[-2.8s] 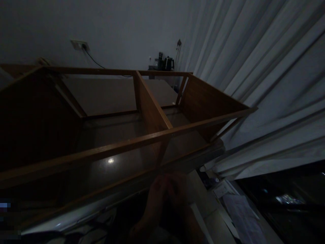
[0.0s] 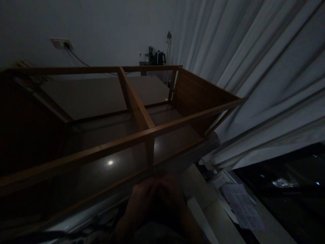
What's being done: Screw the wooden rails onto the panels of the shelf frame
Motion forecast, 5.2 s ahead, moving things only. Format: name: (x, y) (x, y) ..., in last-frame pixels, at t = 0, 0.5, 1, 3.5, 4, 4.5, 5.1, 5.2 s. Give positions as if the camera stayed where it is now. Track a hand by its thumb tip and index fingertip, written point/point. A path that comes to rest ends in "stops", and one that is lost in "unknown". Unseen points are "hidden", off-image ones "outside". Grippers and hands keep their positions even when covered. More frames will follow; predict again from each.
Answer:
left hand: (159, 185)/(158, 190) (147, 168)/(135, 162) (167, 168)/(143, 108) unknown
right hand: (160, 187)/(156, 183) (160, 185)/(153, 180) (159, 186)/(152, 183) (150, 187)/(148, 182) (152, 175)/(148, 173) (154, 181)/(147, 173) (159, 179)/(153, 170) (159, 179)/(154, 174)

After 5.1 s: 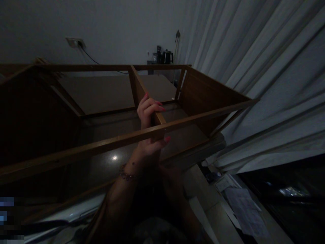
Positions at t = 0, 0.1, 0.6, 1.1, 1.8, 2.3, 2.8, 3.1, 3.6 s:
right hand: (164, 176)/(158, 167) (163, 175)/(159, 171) (164, 174)/(166, 175) (165, 172)/(168, 180) (160, 169)/(156, 179) (159, 168)/(163, 182) (162, 171)/(165, 185) (160, 169)/(164, 184) (162, 172)/(165, 185)

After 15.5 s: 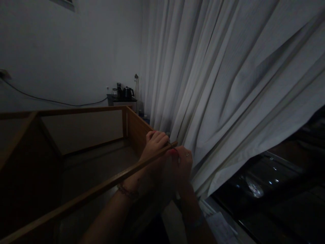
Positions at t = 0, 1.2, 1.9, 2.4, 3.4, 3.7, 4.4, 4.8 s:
right hand: (173, 150)/(169, 155) (175, 146)/(169, 155) (182, 155)/(186, 169) (181, 155)/(185, 168) (179, 155)/(181, 169) (179, 155)/(182, 169) (177, 153)/(181, 161) (184, 155)/(175, 166)

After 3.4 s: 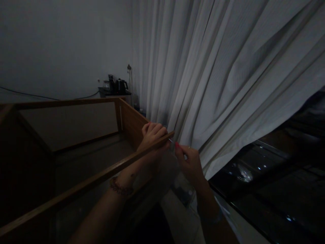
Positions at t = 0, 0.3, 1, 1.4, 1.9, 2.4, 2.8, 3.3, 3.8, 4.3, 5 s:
left hand: (167, 140)/(167, 138) (167, 141)/(167, 138) (167, 137)/(168, 137) (170, 135)/(168, 139) (170, 134)/(168, 138) (170, 135)/(167, 140) (170, 134)/(168, 140) (171, 135)/(168, 141) (170, 135)/(167, 140) (168, 134)/(168, 139) (168, 138)/(168, 141)
right hand: (176, 145)/(179, 159) (176, 145)/(179, 159) (174, 143)/(179, 151) (181, 145)/(172, 157) (185, 144)/(178, 165) (180, 146)/(173, 148) (186, 146)/(177, 148) (185, 145)/(174, 159) (180, 150)/(172, 153) (183, 147)/(175, 142) (183, 147)/(171, 143)

